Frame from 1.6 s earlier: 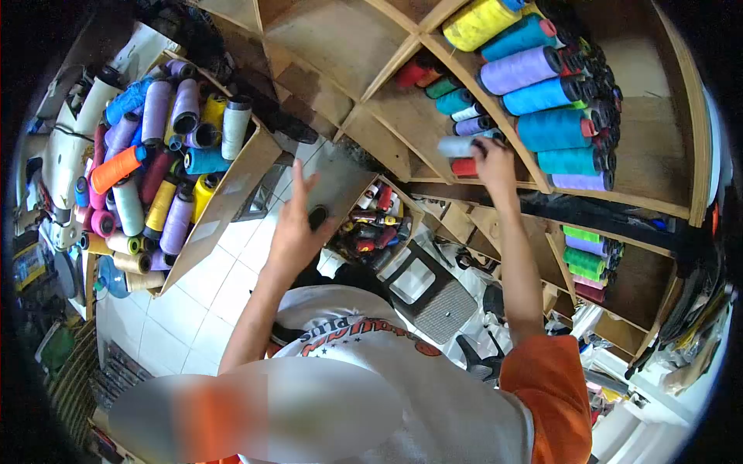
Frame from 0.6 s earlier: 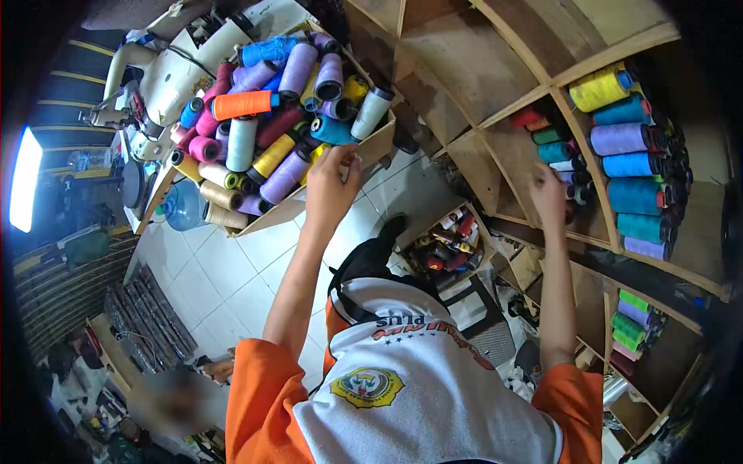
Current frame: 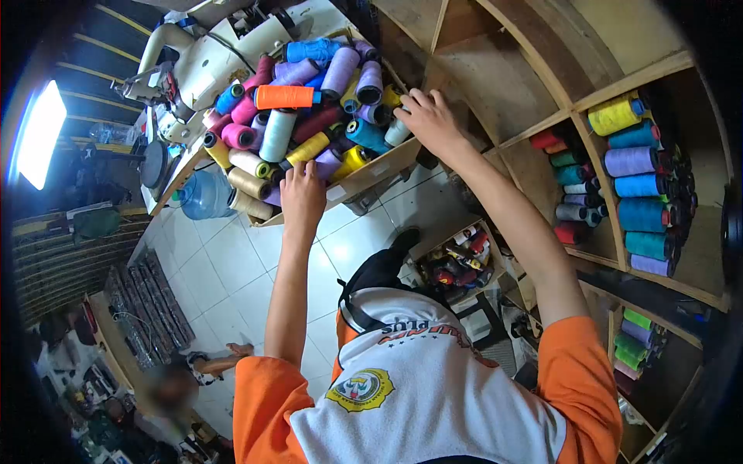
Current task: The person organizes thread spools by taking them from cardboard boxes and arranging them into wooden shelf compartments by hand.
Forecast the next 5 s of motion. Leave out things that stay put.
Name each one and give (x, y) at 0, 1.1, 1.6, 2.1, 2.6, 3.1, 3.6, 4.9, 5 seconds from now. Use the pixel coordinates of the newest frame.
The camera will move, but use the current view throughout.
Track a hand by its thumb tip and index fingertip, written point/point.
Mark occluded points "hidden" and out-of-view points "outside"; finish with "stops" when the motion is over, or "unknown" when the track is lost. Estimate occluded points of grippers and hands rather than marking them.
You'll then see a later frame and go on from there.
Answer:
light grey thread spool: (398, 130) (552, 227) (560, 219) stops
lavender thread spool: (326, 165) (324, 168) (389, 203) (420, 217) (495, 220) (570, 193) stops
neon orange thread spool: (286, 97) (286, 97) (286, 97) (286, 97) (286, 97) (286, 97) (286, 97) (416, 160) (446, 183)
left hand: (316, 184)/(312, 164) (335, 187)/(316, 155) (391, 220)/(387, 188) (420, 234)/(421, 200) (480, 241)/(494, 191) (432, 226)/(436, 177) (371, 188)/(372, 174) (377, 177)/(403, 129) (412, 204)/(450, 155)
right hand: (411, 120)/(402, 111) (542, 225)/(547, 227) (548, 214)/(550, 228) (540, 213)/(536, 224) (514, 230)/(523, 217) (576, 189)/(582, 193) (575, 185)/(583, 186) (485, 192)/(497, 127) (484, 200)/(479, 148)

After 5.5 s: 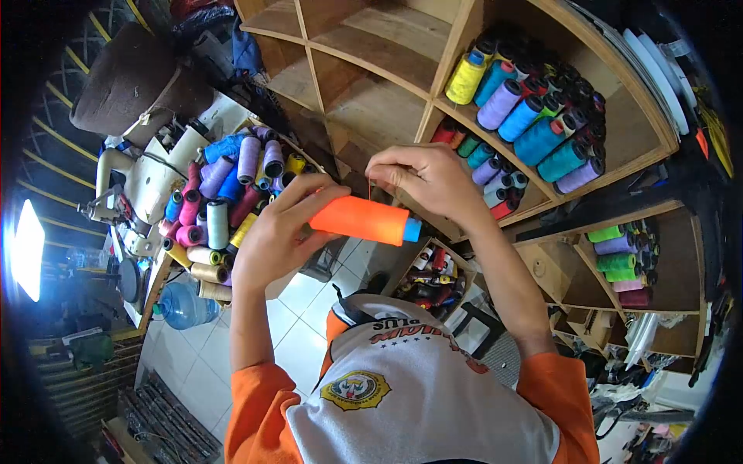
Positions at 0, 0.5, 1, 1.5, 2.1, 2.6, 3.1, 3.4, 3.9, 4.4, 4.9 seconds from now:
neon orange thread spool: (362, 220) (357, 176) (375, 190) (354, 202) (465, 208) (479, 181) (481, 185) stops
lilac thread spool: (248, 159) (248, 159) (248, 159) (248, 159) (248, 157) (234, 153) (323, 187) (365, 189) (423, 204) (467, 160) (435, 146)
left hand: (334, 235)/(343, 192) (335, 207)/(335, 181) (367, 229)/(336, 186) (340, 229)/(323, 204) (258, 173)/(238, 179) (228, 158)/(216, 163) (320, 184)/(301, 177) (367, 191)/(350, 178) (421, 218)/(409, 203) (379, 230)/(361, 211) (335, 243)/(320, 232)
right hand: (375, 174)/(373, 171) (373, 183)/(363, 187) (377, 198)/(370, 190) (370, 190)/(372, 185) (474, 206)/(482, 199) (483, 177)/(488, 170) (489, 175)/(491, 169) (491, 180)/(491, 174) (416, 217)/(418, 201) (469, 160)/(475, 151) (437, 145)/(445, 137)

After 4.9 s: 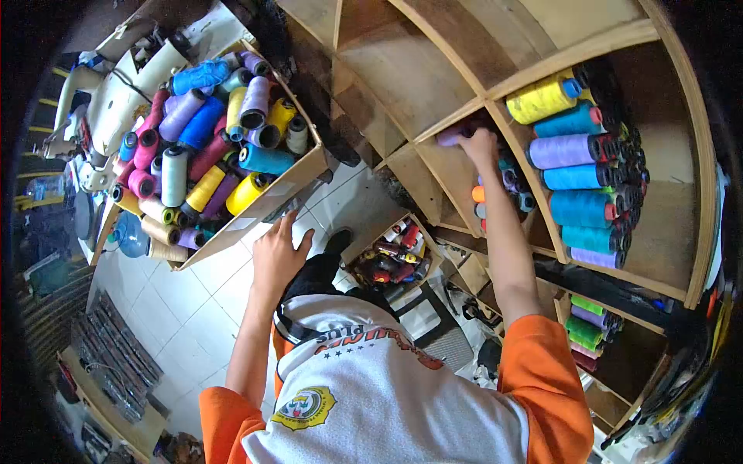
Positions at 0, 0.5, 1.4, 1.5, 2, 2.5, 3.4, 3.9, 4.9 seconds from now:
lilac thread spool: (455, 136) (451, 136) (461, 150) stops
large lavender thread spool: (255, 102) (255, 102) (334, 131) (337, 133) (394, 271) (425, 234) (482, 317) (467, 324) (460, 270)
left hand: (309, 233)/(294, 213) (253, 154)/(233, 142) (236, 187)/(302, 182) (236, 198)/(309, 193) (348, 327)/(365, 275) (380, 324)/(362, 274) (425, 339)/(429, 325) (412, 346)/(423, 329) (423, 331)/(425, 269)
right hand: (459, 136)/(470, 130) (457, 132)/(473, 122) (340, 232)/(336, 166) (359, 219)/(344, 196) (432, 254)/(432, 236) (451, 285)/(438, 261) (473, 369)/(488, 282) (459, 364)/(470, 287) (447, 290)/(476, 252)

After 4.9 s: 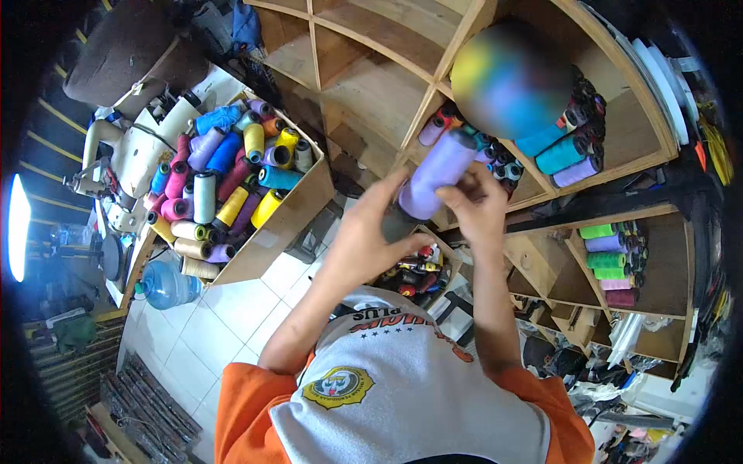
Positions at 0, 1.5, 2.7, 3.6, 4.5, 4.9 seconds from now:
large lavender thread spool: (437, 174) (422, 141) stops
pale yellow thread spool: (253, 142) (253, 142) (418, 177) (449, 157) (451, 135) (449, 136)
teal thread spool: (280, 177) (280, 177) (280, 177) (280, 177) (271, 162) (331, 184)
slim purple thread spool: (276, 157) (276, 157) (276, 157) (271, 140) (249, 143) (324, 163)
left hand: (425, 234)/(406, 172) (254, 193)/(248, 184) (369, 166)/(367, 139) (277, 173)/(283, 160) (274, 180)/(251, 156) (335, 200)/(315, 187)
right hand: (432, 192)/(447, 164) (422, 138)/(433, 128) (419, 173)/(433, 154) (452, 153)/(465, 150) (446, 132)/(461, 119) (446, 135)/(461, 125)

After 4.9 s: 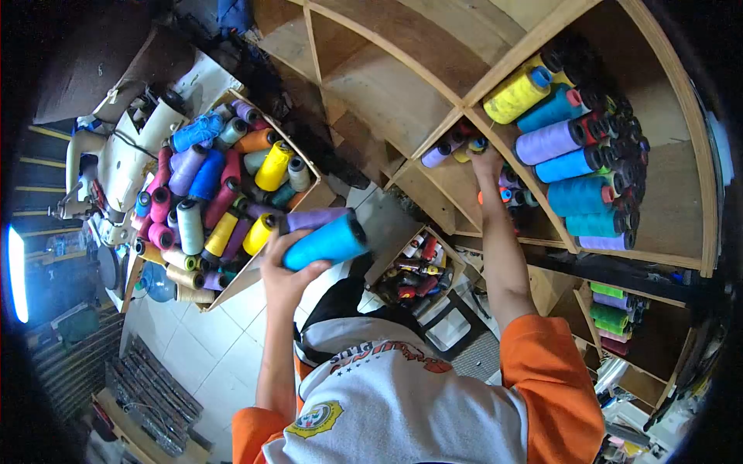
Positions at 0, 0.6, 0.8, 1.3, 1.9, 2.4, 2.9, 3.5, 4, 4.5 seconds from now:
teal thread spool: (325, 244) (394, 250) (379, 256) (342, 257) (396, 253) (411, 238) (412, 245) (482, 177) stops
slim purple thread spool: (316, 219) (422, 225) (473, 191) (483, 158) stops
left hand: (329, 265)/(307, 241) (378, 264)/(384, 241) (367, 268)/(374, 247) (330, 269)/(337, 251) (392, 267)/(385, 239) (414, 267)/(406, 240) (404, 268)/(401, 232) (367, 260)/(353, 222) (257, 220)/(252, 212) (235, 209)/(218, 193)
right hand: (464, 150)/(483, 138) (443, 243)/(447, 220) (484, 195)/(494, 184) (489, 152)/(497, 139) (422, 269)/(422, 235) (432, 263)/(449, 223) (413, 257)/(420, 227) (482, 182)/(494, 164) (480, 179)/(495, 163) (428, 232)/(439, 215)

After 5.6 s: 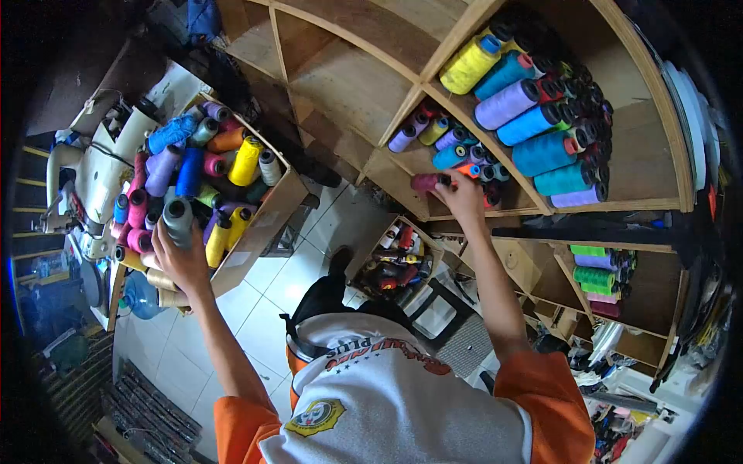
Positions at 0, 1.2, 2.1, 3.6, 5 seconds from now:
maroon thread spool: (430, 182) (435, 144) hidden hidden hidden
pale blue-grey thread spool: (178, 222) (405, 183) (416, 149) stops
slim yellow thread spool: (217, 241) (217, 241) (218, 235) (432, 161) (433, 161)
bright yellow thread spool: (237, 227) (237, 227) (237, 227) (236, 225) (444, 177)
left hand: (193, 223)/(162, 216) (334, 221)/(309, 176) (222, 245)/(212, 224) (240, 233)/(242, 203) (221, 227)/(208, 203)
right hand: (437, 186)/(445, 172) (408, 186)/(419, 164) (417, 156)/(433, 131) (446, 166)/(455, 151) (446, 181)/(453, 161)

